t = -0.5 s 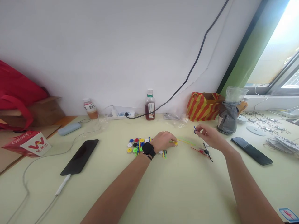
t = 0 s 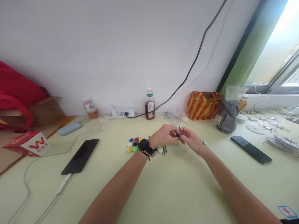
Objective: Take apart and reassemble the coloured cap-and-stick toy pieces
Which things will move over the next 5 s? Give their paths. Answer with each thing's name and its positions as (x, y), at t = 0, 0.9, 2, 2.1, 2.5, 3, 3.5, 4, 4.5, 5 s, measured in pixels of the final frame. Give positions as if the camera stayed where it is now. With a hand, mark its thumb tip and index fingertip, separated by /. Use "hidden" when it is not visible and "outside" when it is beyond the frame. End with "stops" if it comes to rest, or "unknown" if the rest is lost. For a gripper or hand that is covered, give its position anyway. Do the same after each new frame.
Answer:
blue stick: (179, 132) (184, 142) stops
black stick: (207, 152) (207, 152) (181, 135) (180, 135) (182, 140) stops
red stick: (198, 149) (198, 149) (198, 149) (198, 149) (198, 149) (196, 144) (177, 131) (178, 132) hidden hidden
blue cap: (178, 135) (171, 145) hidden hidden hidden (171, 144) stops
black cap: (206, 150) (206, 150) (179, 136) (177, 137) (177, 145) stops
red cap: (201, 150) (201, 150) (201, 150) (201, 150) (201, 150) (199, 146) (178, 134) (177, 133) (175, 143) (174, 152)
left hand: (179, 139)/(181, 138) (172, 149)/(173, 142) (183, 141)/(183, 140) (182, 143)/(180, 143) (179, 149)/(180, 150) (173, 149)/(175, 140) (180, 145)/(180, 135) (179, 138)/(178, 135) (179, 143)/(178, 141) (174, 157)/(176, 157)
right hand: (180, 136)/(179, 136) (202, 143)/(212, 146) (183, 139)/(180, 138) (183, 138)/(180, 139) (187, 138)/(186, 139) (201, 150)/(203, 149) (176, 140)/(179, 135) (179, 136)/(179, 136) (181, 141)/(180, 140) (182, 137)/(184, 137)

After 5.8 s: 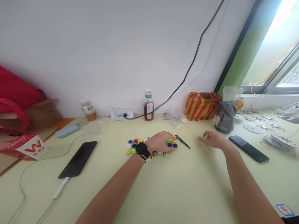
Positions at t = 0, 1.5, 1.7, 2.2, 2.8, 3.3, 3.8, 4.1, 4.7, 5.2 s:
white cap: (203, 141) hidden hidden (177, 135) (174, 153) (173, 152) stops
white stick: (206, 147) hidden hidden (178, 133) (179, 145) (178, 144) hidden hidden hidden hidden
blue stick: (182, 142) (182, 142) (182, 142) (182, 142) (182, 142) (178, 138) (175, 144) stops
black stick: (183, 141) hidden hidden hidden hidden (180, 139) (176, 144) (176, 144) hidden hidden
green stick: (186, 144) hidden hidden hidden hidden hidden (177, 147) (176, 147) hidden hidden
yellow stick: (184, 143) hidden hidden hidden hidden hidden hidden (176, 147) hidden hidden
left hand: (175, 151)/(177, 142) (182, 144)/(184, 134) (179, 140)/(183, 137) (177, 139)/(180, 137) (174, 156)/(175, 155) (175, 149)/(176, 141) (172, 141)/(172, 139) (171, 141)/(171, 141) (168, 146)/(168, 140) (170, 148)/(169, 144)
right hand: (199, 137)/(203, 138) (177, 133)/(178, 125) (175, 135)/(172, 129) (179, 138)/(178, 136) (179, 140)/(177, 135) (180, 141)/(181, 145) (176, 143)/(175, 147) (176, 144)/(172, 144) (172, 146)/(167, 143) (172, 149)/(168, 143)

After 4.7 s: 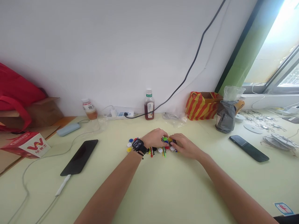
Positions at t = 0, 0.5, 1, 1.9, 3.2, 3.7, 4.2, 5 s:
left hand: (168, 145)/(168, 139) (170, 147)/(169, 143) (167, 130)/(167, 126) (127, 141)/(130, 135) (124, 142)/(129, 136) stops
right hand: (172, 145)/(167, 142) (172, 148)/(168, 142) (176, 140)/(172, 138) (177, 139)/(173, 134) (210, 188)/(209, 166) (205, 204)/(211, 178) (217, 207)/(210, 188) (217, 206)/(210, 189)

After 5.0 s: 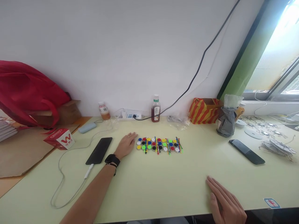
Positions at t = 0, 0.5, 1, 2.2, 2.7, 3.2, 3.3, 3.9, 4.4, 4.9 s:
white cap: (177, 149) (177, 149) (177, 149) (163, 161) (164, 160) (163, 162) stops
left hand: (134, 140)/(138, 135) (134, 140)/(138, 135) (135, 137)/(137, 136) (158, 167)/(158, 162) (159, 169)/(163, 158) (160, 170)/(164, 161) (159, 170)/(164, 161) (158, 169)/(163, 159) (159, 170)/(163, 162) (155, 152)/(150, 163)
right hand: (213, 196)/(207, 181) (214, 196)/(208, 183) (202, 165)/(198, 162) (166, 161)/(165, 163) (179, 150)/(182, 152) (181, 149)/(182, 151) (181, 149)/(182, 151) (183, 150)/(183, 152) (183, 149)/(183, 151) (179, 144)/(180, 148)

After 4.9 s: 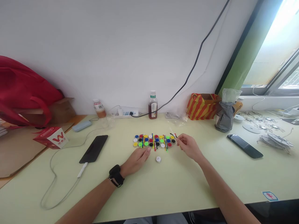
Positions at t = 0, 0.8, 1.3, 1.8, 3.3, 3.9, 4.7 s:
white cap: (158, 159) (157, 161) (157, 163) (156, 162) (156, 151) stops
white stick: (177, 137) (155, 160) (155, 163) (157, 162) (157, 152) stops
left hand: (150, 149)/(146, 160) (159, 164)/(160, 161) (157, 170)/(158, 164) (151, 150)/(152, 149) (156, 152)/(156, 149) stops
right hand: (176, 140)/(177, 144) (162, 161)/(165, 162) (162, 160)/(162, 161) (163, 157)/(176, 162) (166, 149)/(165, 136) (160, 153)/(163, 153) (163, 151)/(162, 148)

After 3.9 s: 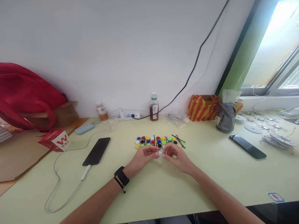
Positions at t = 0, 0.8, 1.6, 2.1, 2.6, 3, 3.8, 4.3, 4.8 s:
left hand: (159, 154)/(160, 150) (160, 154)/(160, 151) (159, 152)/(159, 151) (160, 153)/(159, 151) (159, 152)/(158, 150) (161, 155)/(161, 151) (162, 156)/(162, 158) stops
right hand: (163, 154)/(166, 154) (166, 152)/(164, 149) (164, 154)/(163, 140) (164, 155)/(163, 151) (164, 155)/(171, 161) (162, 155)/(162, 153) (194, 139)/(194, 141) (185, 141)/(183, 141) (182, 141)/(179, 142)

